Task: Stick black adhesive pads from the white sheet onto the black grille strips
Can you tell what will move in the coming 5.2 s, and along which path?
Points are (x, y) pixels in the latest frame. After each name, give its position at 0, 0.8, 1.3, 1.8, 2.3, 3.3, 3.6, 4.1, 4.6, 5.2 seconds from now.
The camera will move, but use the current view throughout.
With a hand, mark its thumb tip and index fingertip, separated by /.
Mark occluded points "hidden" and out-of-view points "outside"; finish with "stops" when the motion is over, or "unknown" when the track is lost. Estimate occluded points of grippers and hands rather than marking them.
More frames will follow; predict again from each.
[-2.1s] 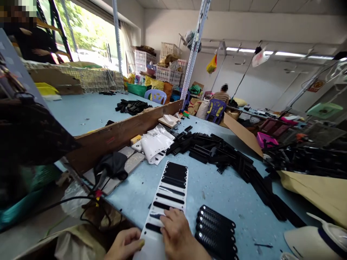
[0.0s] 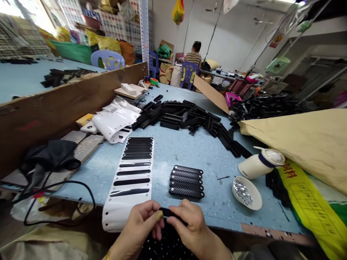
black adhesive pad: (167, 212) (200, 191) (183, 194) (179, 193) (178, 192) (179, 193) (179, 192) (179, 193) (180, 192) (186, 193)
black grille strip: (186, 194) (186, 194) (183, 196) (178, 195) (178, 195) (179, 196) (179, 196) (179, 196) (180, 196) (186, 197)
left hand: (166, 211)/(163, 217) (172, 191)/(170, 184) (171, 194)/(173, 189) (169, 194)/(172, 190) (169, 193)/(172, 189) (170, 192)/(176, 190) (170, 193)/(175, 191) (170, 193)/(175, 191) (171, 193)/(175, 191) (171, 192)/(173, 185)
right hand: (171, 217)/(167, 213) (205, 194)/(202, 192) (194, 199)/(189, 196) (189, 196)/(185, 194) (188, 196)/(184, 194) (189, 197)/(184, 196) (188, 196)/(184, 195) (188, 196)/(184, 194) (189, 196)/(184, 192) (215, 202)/(210, 199)

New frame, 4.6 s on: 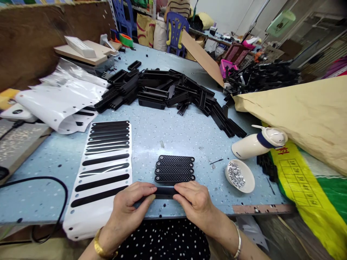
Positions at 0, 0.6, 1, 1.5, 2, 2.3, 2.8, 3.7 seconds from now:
white backing sheet: (102, 175) (102, 175) (102, 175) (102, 175) (102, 175) (102, 175) (102, 175) (105, 196)
black adhesive pad: (165, 191) (173, 191) (173, 189) (171, 190) (172, 189) (172, 189) (172, 192) (172, 192)
black adhesive pad: (99, 196) (99, 196) (99, 196) (99, 196) (99, 196) (99, 196) (99, 196) (86, 220)
black grille strip: (165, 196) (173, 196) stops
left hand: (153, 194)/(159, 191) (153, 194)/(155, 184) (157, 193)/(158, 185) (158, 193)/(158, 187) (157, 193)/(158, 187) (157, 193)/(158, 187) (164, 188)/(158, 192) (57, 252)/(74, 241)
right hand: (177, 195)/(171, 189) (207, 196)/(201, 194) (193, 199)/(189, 185) (194, 197)/(190, 187) (192, 196)/(188, 187) (192, 196)/(188, 190) (191, 196)/(188, 188) (95, 227)/(83, 229)

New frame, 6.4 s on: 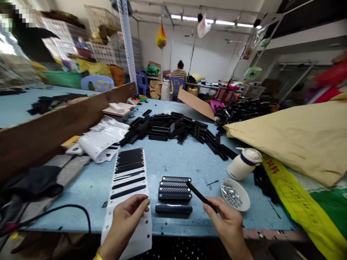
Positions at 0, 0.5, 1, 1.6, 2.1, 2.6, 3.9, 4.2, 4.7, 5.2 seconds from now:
black adhesive pad: (200, 195) (185, 191) (184, 191) (173, 191) stops
black grille strip: (175, 196) (175, 196) (172, 190) (173, 197) stops
left hand: (150, 198)/(149, 197) (160, 194)/(159, 195) (161, 188)/(162, 189) (158, 193)/(162, 190) stops
right hand: (204, 206)/(202, 202) (193, 197)/(190, 196) (191, 193)/(188, 191) (185, 194)/(180, 189) (183, 195)/(179, 191) (182, 194)/(178, 191) (182, 193)/(179, 192) (182, 193)/(178, 190) stops

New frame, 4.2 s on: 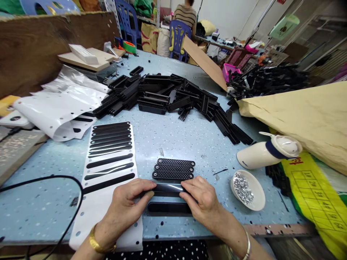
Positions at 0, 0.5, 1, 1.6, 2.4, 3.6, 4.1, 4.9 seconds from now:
white backing sheet: (110, 179) (110, 179) (110, 179) (110, 179) (92, 237) (104, 174) (107, 177) (107, 177)
black adhesive pad: (169, 188) (169, 189) (169, 188) (172, 187) (169, 195) stops
black adhesive pad: (109, 183) (109, 183) (109, 183) (109, 183) (109, 183) hidden hidden (185, 177)
black grille strip: (169, 193) (169, 194) (169, 193) (172, 192) (171, 200) stops
left hand: (151, 191)/(157, 187) (152, 191)/(157, 187) (152, 190)/(157, 186) (150, 192)/(155, 182) outside (64, 213)/(67, 197) unknown
right hand: (183, 192)/(177, 186) (184, 191)/(179, 184) (186, 192)/(179, 184) (206, 186)/(200, 187) outside unknown

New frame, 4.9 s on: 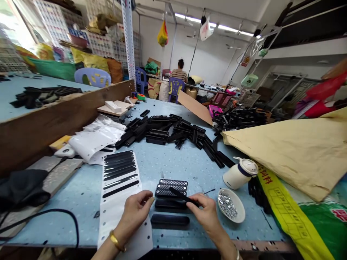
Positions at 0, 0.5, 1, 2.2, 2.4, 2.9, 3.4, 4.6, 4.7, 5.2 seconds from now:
black adhesive pad: (182, 196) (183, 191) (174, 194) (170, 194) (171, 194) (171, 193) (172, 193) (172, 193) stops
black grille strip: (168, 194) (168, 194) (172, 198) (170, 199) (171, 199) (171, 198) (171, 198) (172, 198) stops
left hand: (153, 197)/(155, 198) (156, 193)/(157, 188) (159, 194)/(161, 191) stops
right hand: (188, 201)/(187, 201) (189, 195)/(187, 193) (186, 198)/(184, 194) (181, 197)/(179, 194) (182, 197)/(179, 194) (181, 198)/(178, 194) (181, 197)/(179, 193) (181, 199)/(180, 193) (182, 199)/(180, 192) (191, 193)/(189, 195)

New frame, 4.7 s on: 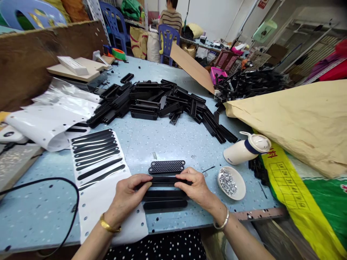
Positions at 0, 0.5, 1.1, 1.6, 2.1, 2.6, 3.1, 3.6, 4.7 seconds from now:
white backing sheet: (103, 181) (103, 181) (103, 181) (94, 206) (83, 240) (78, 245) (79, 247) (100, 213) (104, 182)
black adhesive pad: (101, 177) (101, 177) (101, 177) (101, 177) (101, 177) (99, 228) (102, 217) (160, 156) (171, 186)
left hand: (149, 182)/(152, 180) (149, 181)/(153, 179) (149, 184)/(155, 182) (59, 246)/outside outside outside/(70, 254) (68, 248)/(76, 253) (75, 213)/(85, 195) (143, 190)/(146, 191)
right hand: (176, 183)/(174, 177) (187, 176)/(184, 178) (175, 172)/(178, 180) (104, 228)/(99, 223) outside (79, 254)/(71, 247) (85, 231)/(86, 250) (141, 163)/(142, 163) (182, 192)/(177, 192)

